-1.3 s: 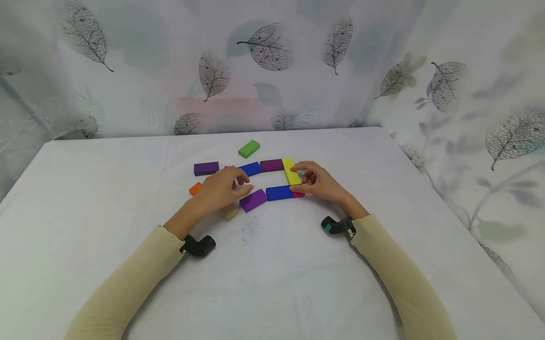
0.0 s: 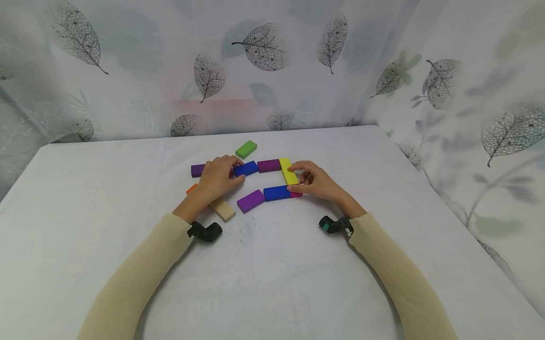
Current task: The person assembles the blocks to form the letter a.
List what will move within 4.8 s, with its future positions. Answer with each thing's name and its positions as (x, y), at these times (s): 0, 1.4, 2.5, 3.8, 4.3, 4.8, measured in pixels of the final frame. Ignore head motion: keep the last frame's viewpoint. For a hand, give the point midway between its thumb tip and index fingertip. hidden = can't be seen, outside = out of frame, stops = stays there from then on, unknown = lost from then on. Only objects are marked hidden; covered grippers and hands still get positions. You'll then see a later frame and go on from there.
magenta block: hidden hidden (222, 177) (220, 176) (221, 180) (231, 189)
left hand: (245, 170) (245, 172) (229, 178) (223, 178) (225, 181) (234, 191)

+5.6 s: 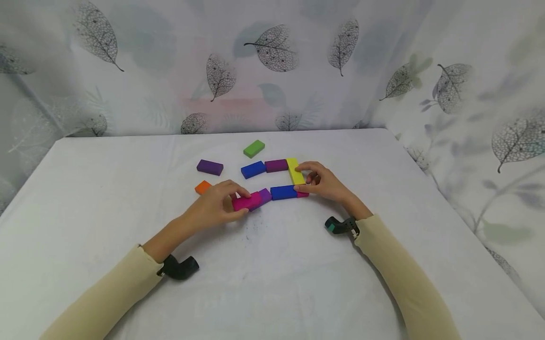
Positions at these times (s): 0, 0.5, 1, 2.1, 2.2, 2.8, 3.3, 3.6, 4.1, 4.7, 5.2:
magenta block: (248, 202) (247, 219) (245, 227) (247, 232) (246, 231) (245, 226) stops
left hand: (250, 206) (249, 224) (248, 233) (246, 238) (246, 237) (247, 233) (246, 231) (245, 231) (246, 230) (244, 229) (235, 215)

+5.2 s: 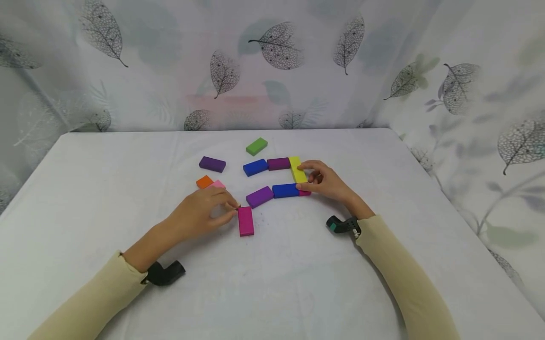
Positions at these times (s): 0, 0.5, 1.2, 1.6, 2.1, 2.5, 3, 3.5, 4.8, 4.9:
plain wooden block: (226, 197) (226, 197) (228, 203) (226, 203) (222, 202) (224, 201) (230, 204) (238, 210) (261, 240) (262, 242)
left hand: (237, 212) (234, 208) (230, 204) (229, 204) (228, 203) (229, 203) (234, 207) (242, 214) (265, 243) (266, 245)

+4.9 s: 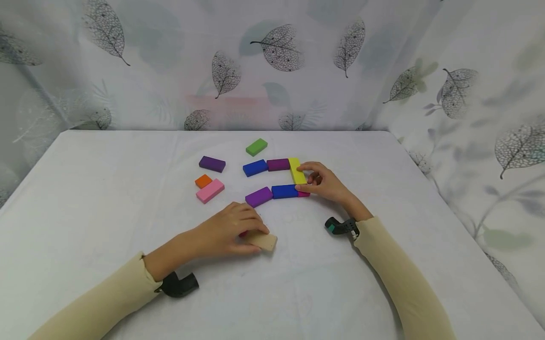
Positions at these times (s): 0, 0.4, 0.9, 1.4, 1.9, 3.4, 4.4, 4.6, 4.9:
left hand: (266, 244) (270, 249) (271, 248) (270, 247) (271, 246) (226, 192) (213, 188) (215, 190) (217, 193)

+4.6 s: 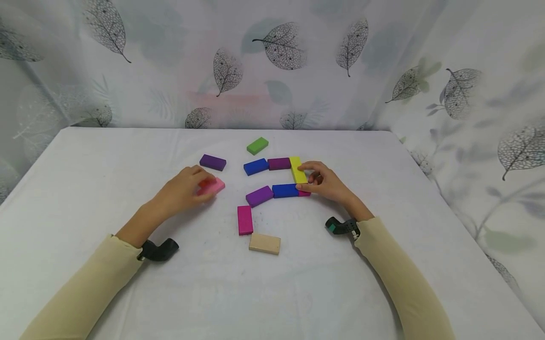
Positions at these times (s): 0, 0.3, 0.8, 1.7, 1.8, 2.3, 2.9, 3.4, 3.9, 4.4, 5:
light pink block: (212, 188) (214, 190) (219, 198) (226, 197) (227, 196) (239, 193) (260, 194) (277, 197) (292, 200) (305, 204) (302, 213)
left hand: (215, 189) (217, 191) (225, 201) (228, 199) (230, 199) (241, 198) (263, 199) (280, 201) (294, 204) (308, 208) (305, 217)

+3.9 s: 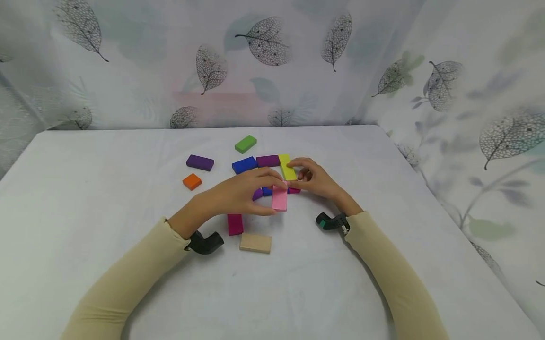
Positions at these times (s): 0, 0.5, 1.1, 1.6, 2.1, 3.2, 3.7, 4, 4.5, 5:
light pink block: (279, 198) (293, 202) (290, 211) (290, 211) (291, 207) (296, 205) (300, 203) stops
left hand: (282, 202) (296, 205) (294, 214) (293, 214) (291, 210) (293, 210) (295, 212) stops

